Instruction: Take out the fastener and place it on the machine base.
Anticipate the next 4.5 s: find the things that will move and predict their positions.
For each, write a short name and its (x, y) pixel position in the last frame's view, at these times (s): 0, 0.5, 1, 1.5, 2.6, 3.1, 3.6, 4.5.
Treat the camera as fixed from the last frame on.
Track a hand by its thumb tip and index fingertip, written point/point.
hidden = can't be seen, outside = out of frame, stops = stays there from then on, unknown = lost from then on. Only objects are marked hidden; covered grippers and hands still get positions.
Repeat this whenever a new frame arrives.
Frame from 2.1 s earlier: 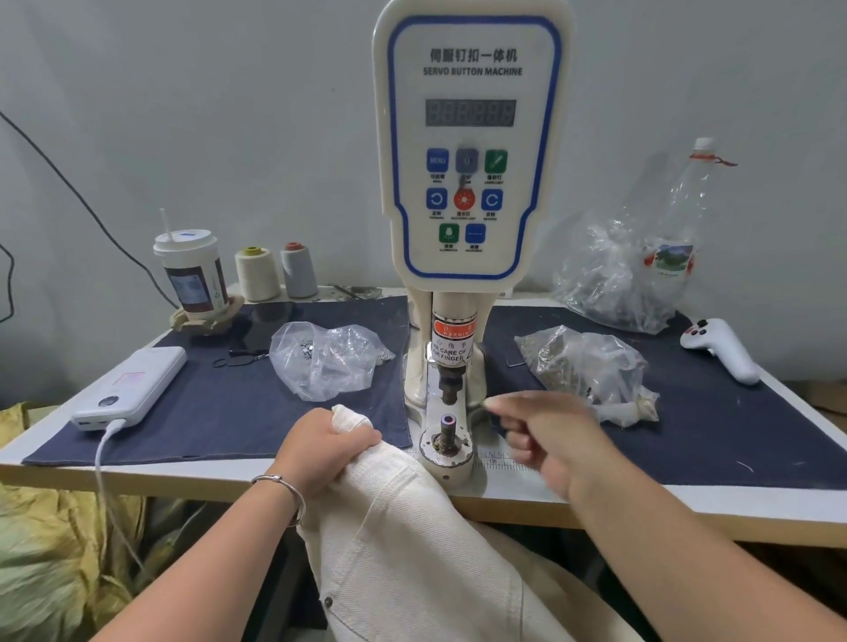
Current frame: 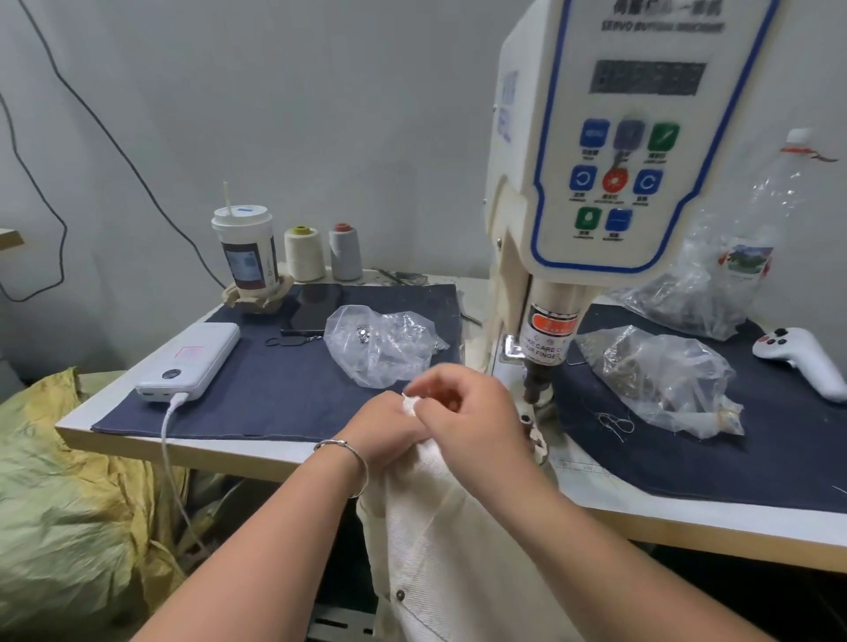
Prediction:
cream trousers: (457, 549) (433, 531) (431, 527) (428, 527) (427, 527) (429, 529) (431, 531) (491, 557)
small metal rivet pin: hidden hidden hidden hidden hidden hidden (350, 334) (527, 412)
left hand: (439, 414)/(428, 425) (423, 410)/(430, 385) (421, 401)/(428, 392) (412, 399)/(423, 398) (411, 407)/(414, 393) unknown
right hand: (422, 403)/(400, 395) (378, 337)/(373, 323) (371, 339)/(357, 333) (369, 334)/(351, 336) (369, 330)/(364, 329) (364, 325)/(371, 321) (357, 317)/(352, 324) (527, 408)/(534, 409)

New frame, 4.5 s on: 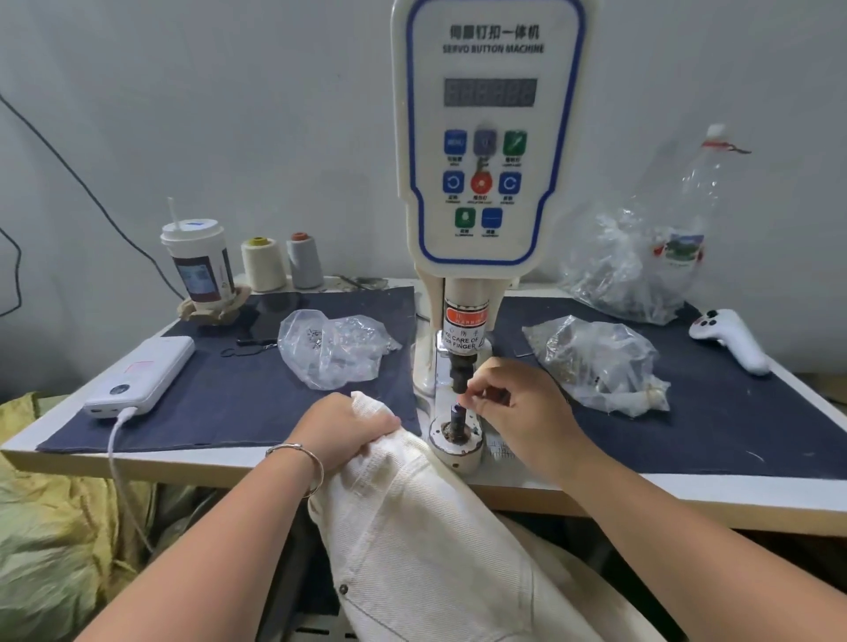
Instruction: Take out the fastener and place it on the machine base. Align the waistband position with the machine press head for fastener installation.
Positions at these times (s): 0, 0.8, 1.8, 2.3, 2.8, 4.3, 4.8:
cream trousers: (437, 543) (438, 552) (502, 598) (487, 536) (483, 526) (473, 532) (473, 534)
left hand: (397, 418)/(362, 437) (398, 416)/(359, 439) (430, 601)/(463, 558) (425, 424)/(445, 423) (428, 414)/(441, 415) (425, 404)/(390, 428) (424, 403)/(392, 426)
right hand: (461, 399)/(467, 399) (462, 396)/(466, 400) (556, 489)/(517, 485) (490, 394)/(476, 407) (484, 384)/(469, 382) (496, 367)/(505, 397) (510, 371)/(508, 392)

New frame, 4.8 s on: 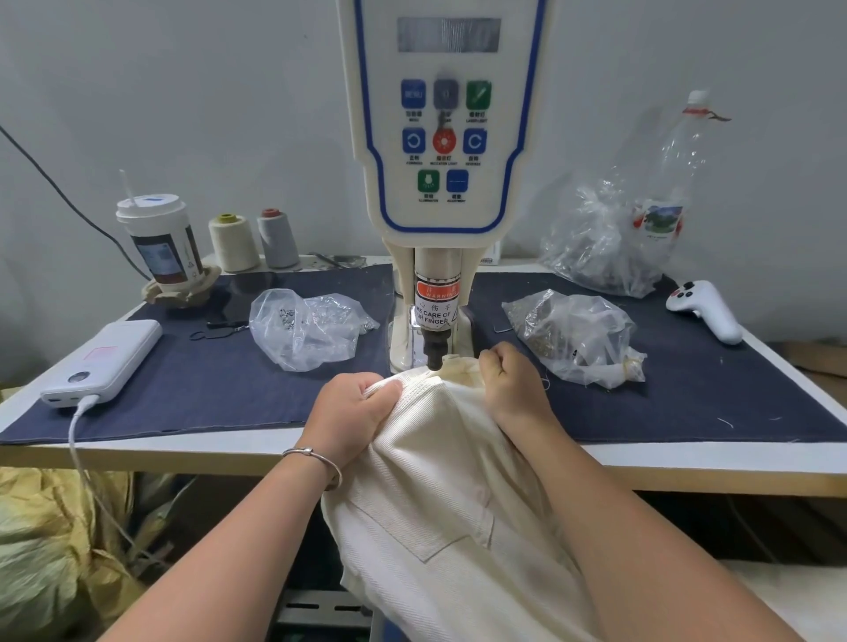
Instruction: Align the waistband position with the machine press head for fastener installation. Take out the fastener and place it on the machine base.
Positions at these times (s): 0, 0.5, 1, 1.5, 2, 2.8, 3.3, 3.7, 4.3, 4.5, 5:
cream trousers: (450, 510) (446, 506) (457, 506) (459, 531) (486, 595) (489, 543) (430, 511) (414, 512) stops
left hand: (400, 382)/(366, 406) (397, 384)/(365, 408) (392, 360)/(362, 402) (403, 390)/(398, 419) (463, 470)/(465, 415) (397, 421)/(424, 390) (362, 431)/(355, 424) (360, 428)/(333, 441) (334, 438)/(313, 426) stops
right hand: (488, 347)/(486, 369) (490, 350)/(488, 373) (482, 328)/(487, 349) (476, 382)/(471, 411) (402, 392)/(446, 394) (474, 378)/(472, 367) (605, 353)/(580, 343) (587, 349)/(571, 349) (570, 355)/(566, 362) (568, 353)/(559, 355) (577, 352)/(565, 353)

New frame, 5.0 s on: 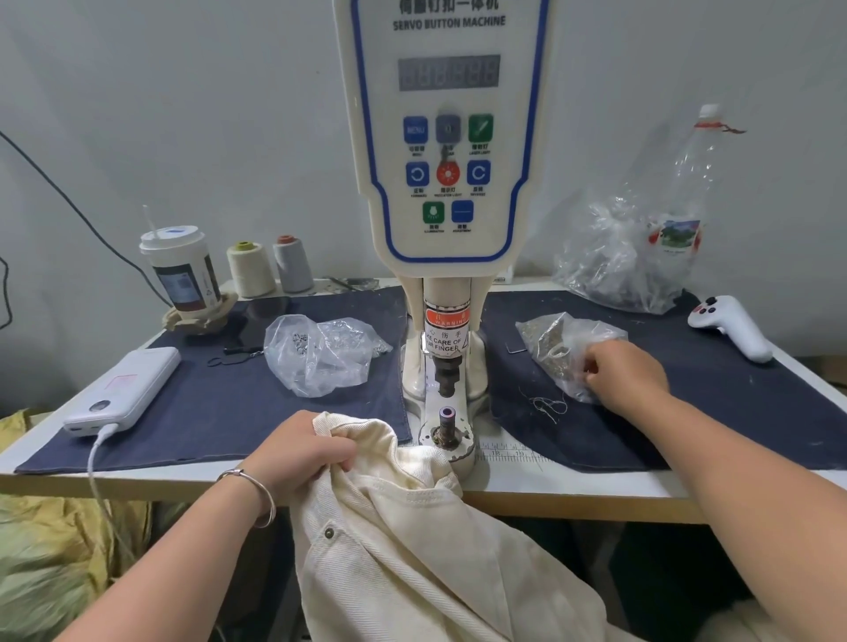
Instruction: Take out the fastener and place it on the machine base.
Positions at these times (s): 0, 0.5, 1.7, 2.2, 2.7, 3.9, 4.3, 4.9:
cream trousers: (426, 545) (426, 549) (411, 556) (411, 553) (388, 550) (347, 539) (348, 538) (376, 554)
small metal rivet cap: hidden (549, 363) (450, 397) hidden hidden hidden hidden hidden
left hand: (348, 465)/(328, 456) (349, 464)/(331, 453) (351, 465)/(330, 452) (350, 464)/(331, 451) (347, 454)/(349, 457) (335, 440)/(331, 447) (337, 439)/(331, 450) (337, 434)/(343, 448)
right hand: (595, 373)/(583, 374) (553, 361)/(555, 370) (458, 397)/(449, 400) (454, 430)/(438, 419) (320, 344)/(301, 340) (314, 343)/(312, 343) (320, 344)/(320, 339) (285, 346)/(285, 357)

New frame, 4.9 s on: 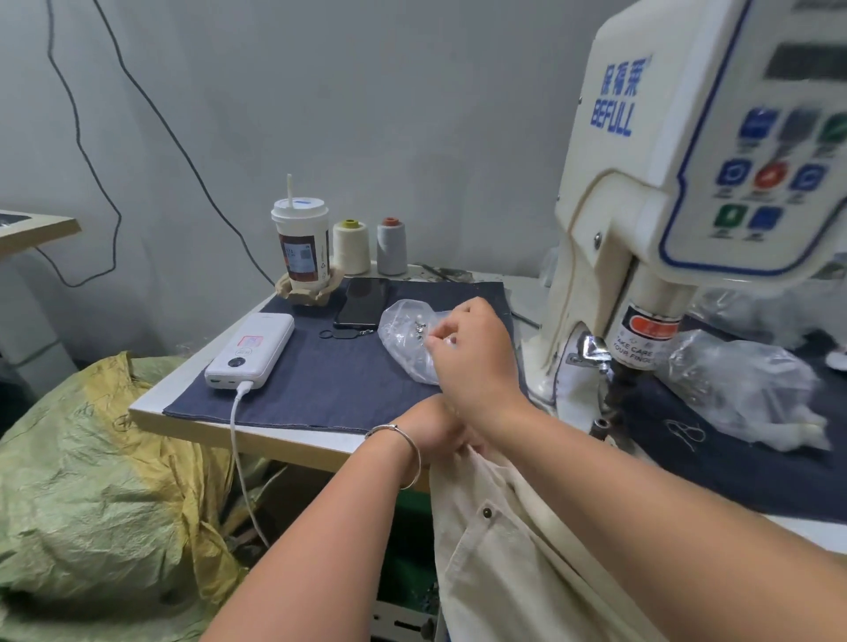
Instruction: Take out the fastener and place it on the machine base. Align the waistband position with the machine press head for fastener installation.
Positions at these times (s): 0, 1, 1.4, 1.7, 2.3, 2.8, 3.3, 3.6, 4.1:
cream trousers: (516, 556) (593, 592) (590, 590) (580, 583) (574, 577) (576, 578) (578, 575) (595, 590) outside
small metal rivet pin: (449, 340) (718, 476) (717, 477) (661, 425) (613, 422) (619, 424) (620, 423) (621, 429) hidden
left hand: (471, 426)/(481, 442) (499, 461)/(485, 450) (498, 461)/(485, 448) (498, 460)/(484, 448) (494, 459)/(479, 443) (494, 458)/(478, 443) (491, 457)/(477, 441) (518, 482)/(525, 465) (696, 515)/(707, 490)
right hand: (437, 331)/(433, 342) (713, 462)/(712, 471) (705, 465)/(708, 472) (650, 424)/(660, 429) (600, 415)/(608, 420) (606, 419)/(622, 422) (606, 415)/(623, 423) (669, 418)/(661, 428) outside/(736, 589)

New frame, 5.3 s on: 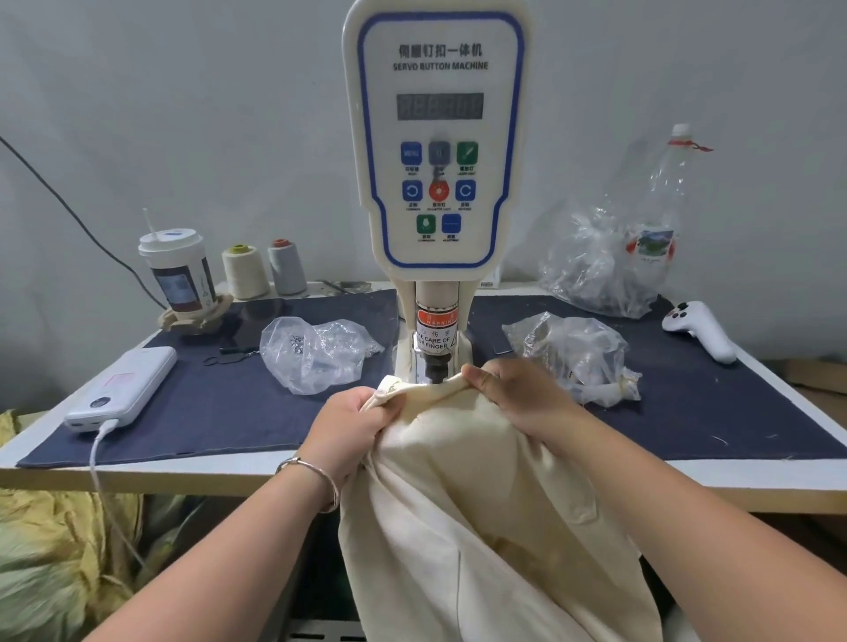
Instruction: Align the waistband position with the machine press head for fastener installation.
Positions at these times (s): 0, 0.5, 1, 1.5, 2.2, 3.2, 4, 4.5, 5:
cream trousers: (476, 516) (474, 507) (469, 509) (470, 517) (468, 520) (471, 528) (479, 546) (488, 536) (493, 580)
left hand: (401, 394)/(390, 418) (406, 383)/(385, 405) (400, 402)/(381, 420) (391, 403)/(374, 417) (396, 403)/(387, 418) (391, 405)/(385, 421) (391, 446)/(388, 454) (392, 430)/(401, 425) (431, 508)/(451, 466)
right hand: (462, 361)/(499, 391) (474, 360)/(510, 398) (512, 371)/(510, 387) (503, 376)/(496, 389) (508, 377)/(503, 390) (508, 377)/(502, 392) (476, 429)/(471, 448) (460, 395)/(491, 422) (455, 479)/(486, 452)

